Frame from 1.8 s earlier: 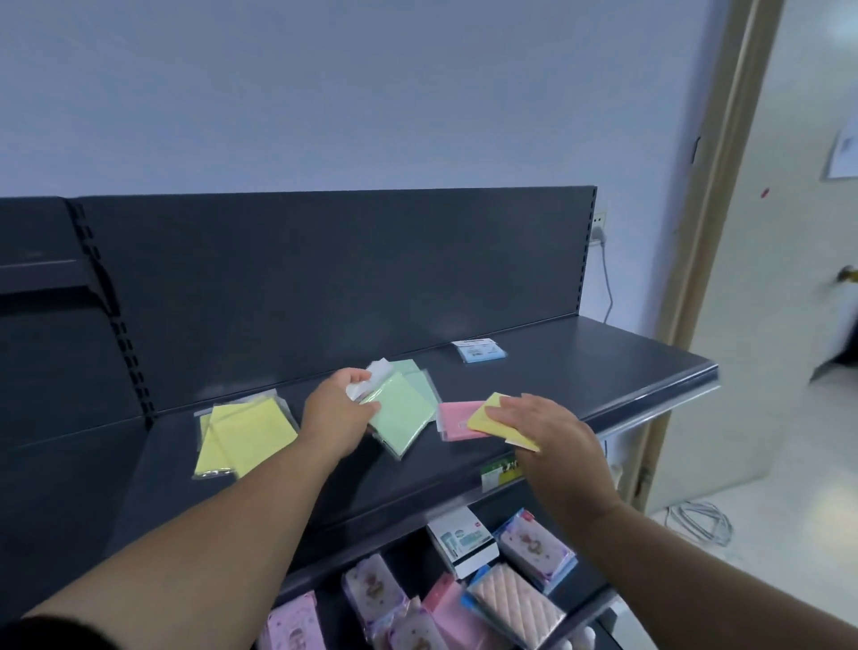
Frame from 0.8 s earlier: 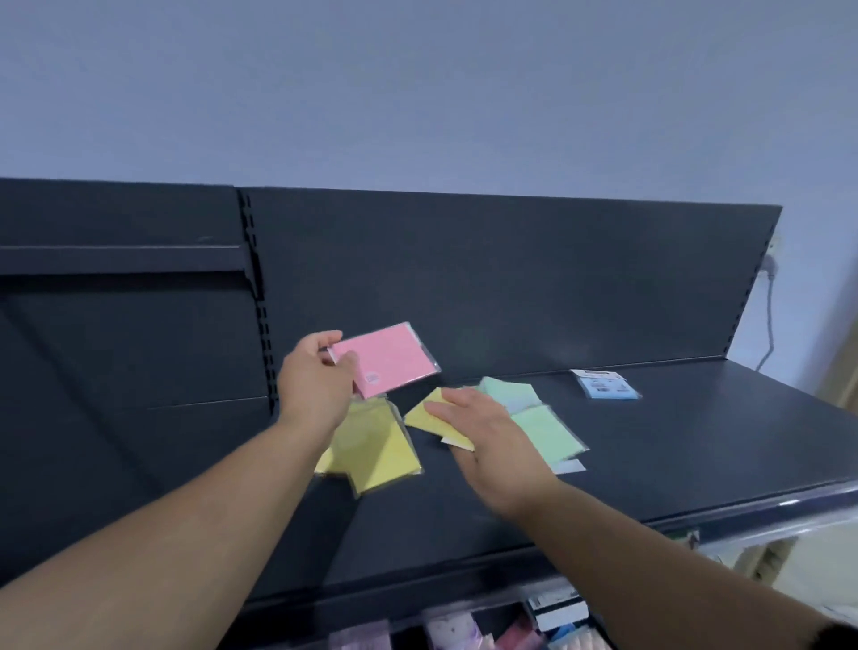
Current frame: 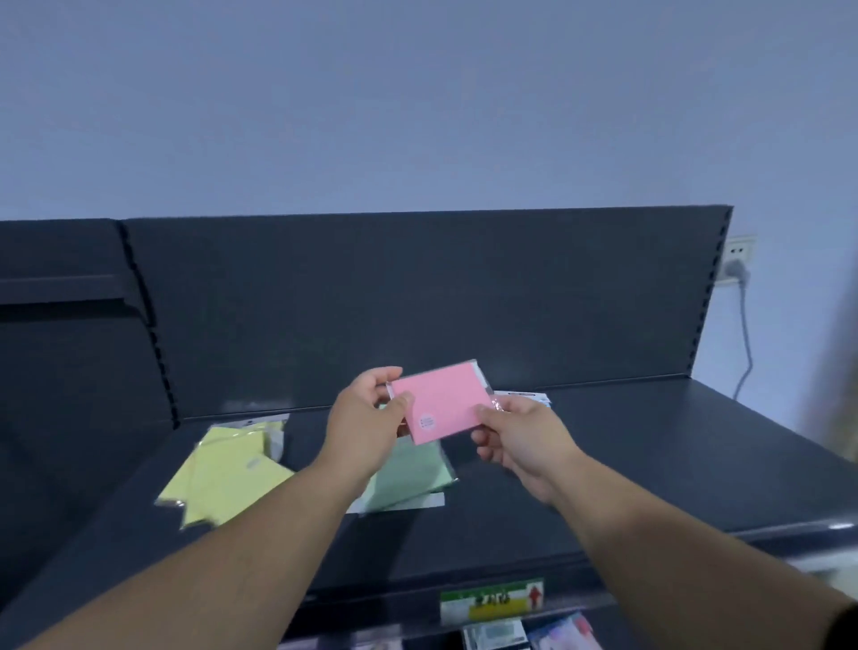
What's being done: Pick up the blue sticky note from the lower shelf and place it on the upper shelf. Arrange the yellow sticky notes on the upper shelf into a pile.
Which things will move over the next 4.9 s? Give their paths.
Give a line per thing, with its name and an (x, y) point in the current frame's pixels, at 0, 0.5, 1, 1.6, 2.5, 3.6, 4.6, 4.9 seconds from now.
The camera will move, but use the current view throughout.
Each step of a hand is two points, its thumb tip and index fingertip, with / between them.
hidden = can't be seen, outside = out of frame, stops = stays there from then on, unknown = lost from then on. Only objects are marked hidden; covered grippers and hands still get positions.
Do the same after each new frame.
pink rectangular sticky note pack: (442, 399) (629, 396) (640, 409) stops
blue sticky note pack: hidden hidden hidden hidden (144, 639) (144, 639) (149, 623) (130, 623)
left hand: (404, 393)/(403, 372) (525, 411)/(513, 382) (515, 412)/(497, 379) (241, 488)/(204, 440) outside outside outside outside
right hand: (477, 411)/(471, 410) (676, 408)/(672, 390) (586, 407)/(589, 383) (281, 497)/(300, 439) outside outside outside/(196, 594) outside/(182, 599)

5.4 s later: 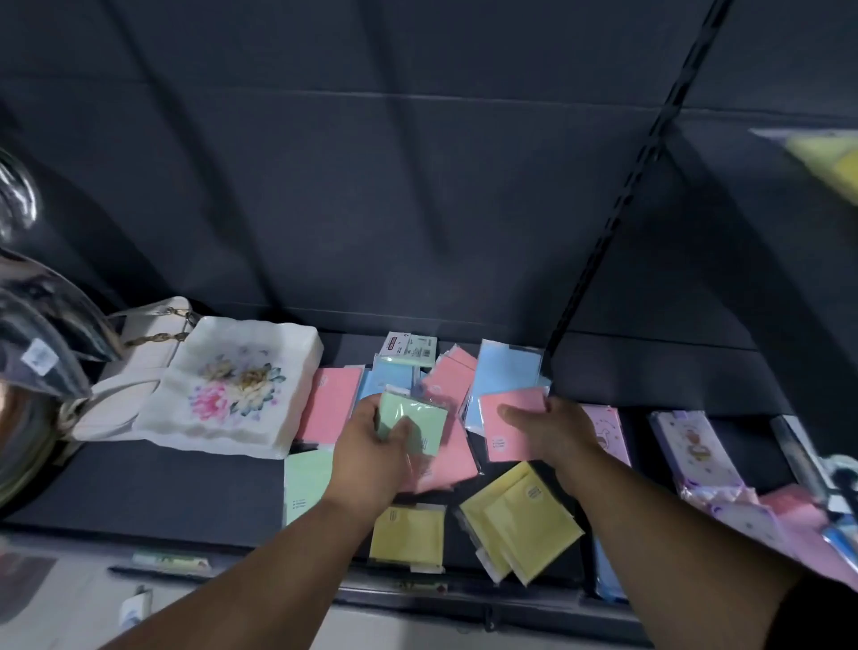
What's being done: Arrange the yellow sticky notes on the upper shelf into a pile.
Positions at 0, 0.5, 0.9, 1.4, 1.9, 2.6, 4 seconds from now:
small green sticky note pack: (412, 422) (391, 285) (416, 114) hidden hidden hidden hidden
pink square sticky note pack: (512, 423) (491, 352) (615, 187) hidden hidden hidden hidden
blue sticky note pack: (504, 375) (469, 275) (568, 8) hidden hidden hidden hidden
left hand: (402, 416)/(399, 399) (374, 288)/(368, 273) (420, 137)/(412, 132) outside unknown
right hand: (499, 409)/(514, 408) (479, 328)/(494, 329) (584, 146)/(602, 154) unknown

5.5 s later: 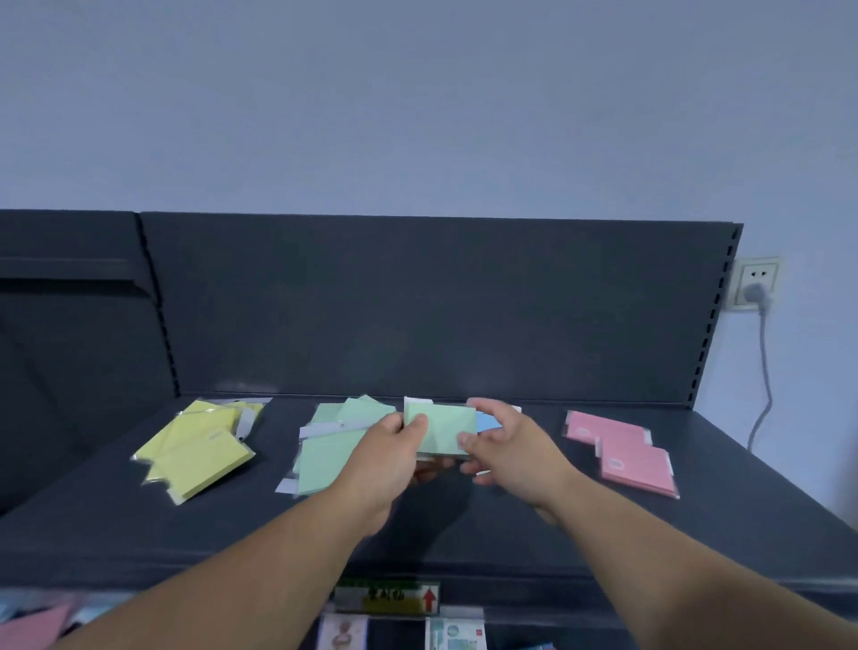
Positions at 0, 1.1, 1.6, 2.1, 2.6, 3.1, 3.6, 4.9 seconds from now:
small green sticky note pack: (440, 428) (336, 478) stops
bunch of small pink sticky note packs: hidden (88, 575) (88, 575) (88, 575) (88, 575) (88, 575) (82, 579) (38, 637)
left hand: (419, 417)/(435, 429) outside outside outside outside outside outside outside
right hand: (458, 435)/(463, 402) outside outside outside outside/(42, 601) (3, 623)/(56, 584) (33, 607)/(81, 560) outside/(69, 598)

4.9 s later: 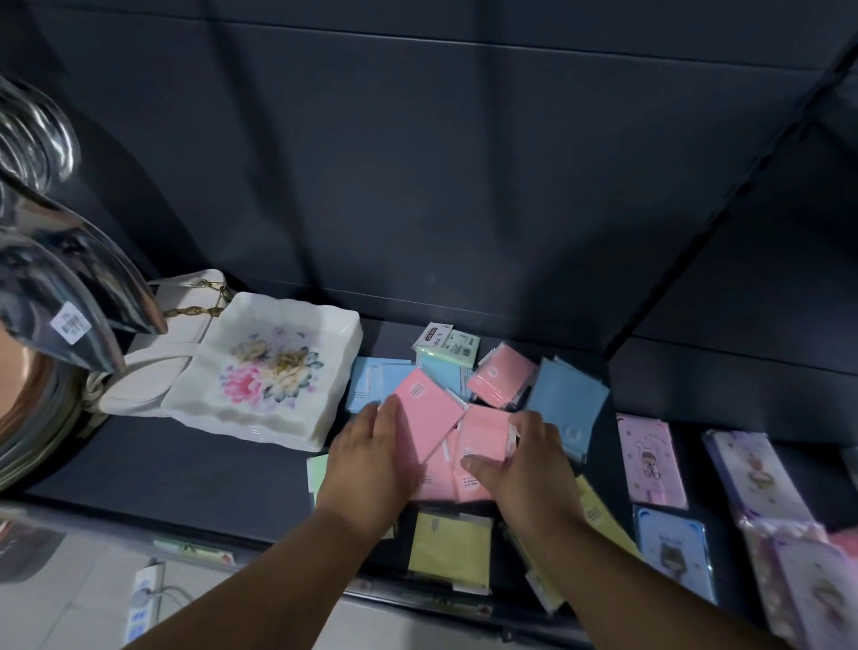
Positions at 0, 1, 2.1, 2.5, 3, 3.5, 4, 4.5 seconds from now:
pink rectangular sticky note pack: (424, 415) (376, 488) hidden hidden hidden hidden hidden hidden
bunch of small pink sticky note packs: (484, 449) (480, 427) hidden hidden hidden hidden hidden hidden
green sticky note pack: (318, 474) (332, 458) hidden hidden hidden hidden outside outside
left hand: (425, 447)/(387, 378) (337, 502)/(338, 497) unknown
right hand: (464, 457)/(512, 414) (488, 441)/(504, 419) unknown

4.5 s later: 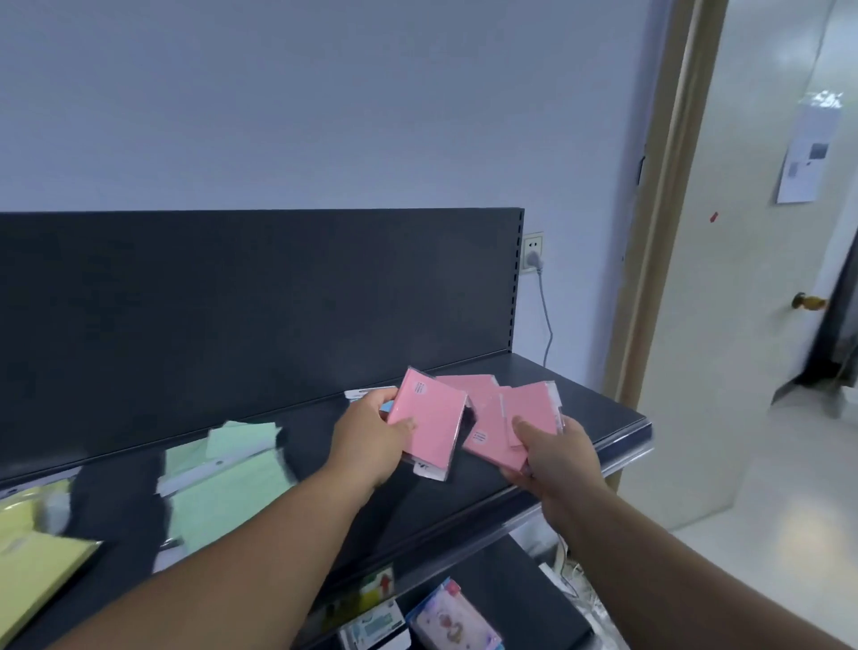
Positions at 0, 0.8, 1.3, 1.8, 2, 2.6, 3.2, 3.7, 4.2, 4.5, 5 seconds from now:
pink rectangular sticky note pack: (428, 420) (540, 400) (517, 414) (507, 417) stops
bunch of small pink sticky note packs: (516, 422) (551, 379) (528, 395) (554, 401) stops
left hand: (410, 417)/(404, 390) (533, 391)/(508, 374) (525, 440)/(473, 385) (469, 402)/(426, 360) (392, 430)/(340, 382) unknown
right hand: (515, 418)/(528, 414) (555, 384)/(551, 382) (537, 415)/(535, 387) (494, 408)/(492, 370) (414, 439)/(416, 389) unknown

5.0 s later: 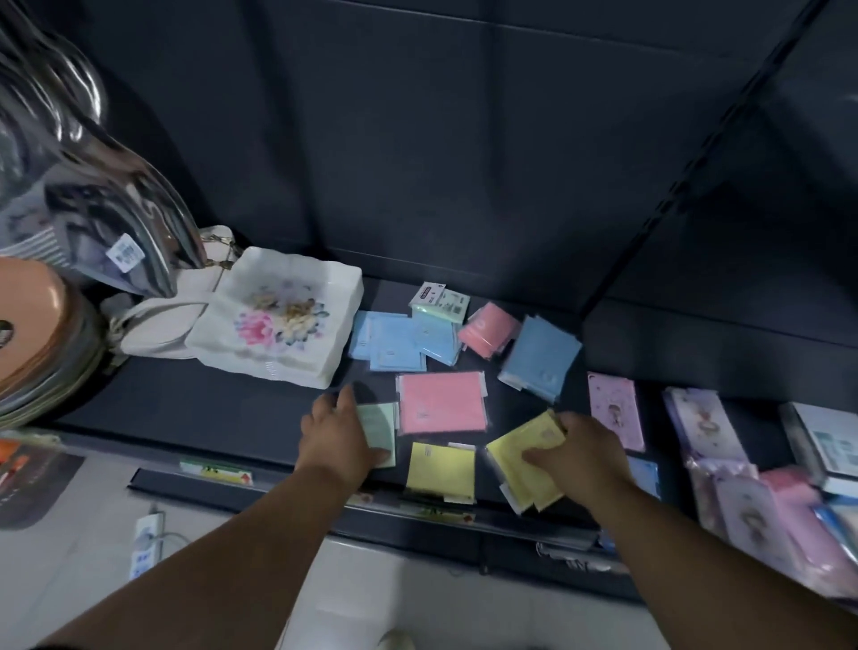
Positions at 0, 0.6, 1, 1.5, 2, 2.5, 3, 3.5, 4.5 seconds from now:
green sticky note pack: (375, 433) (378, 436) (373, 429) (388, 297) outside hidden hidden hidden hidden
yellow square sticky note pack: (528, 456) (457, 404) (478, 399) (532, 306) outside hidden hidden hidden outside
large pink sticky note pack: (442, 402) (442, 402) (429, 401) (458, 292) outside hidden hidden outside hidden
left hand: (386, 448)/(345, 382) (386, 447)/(356, 401) (356, 408)/(367, 392) (357, 296)/(374, 277) unknown
right hand: (523, 451)/(542, 433) (440, 414)/(480, 388) (458, 403)/(500, 377) (512, 301)/(569, 274) outside unknown

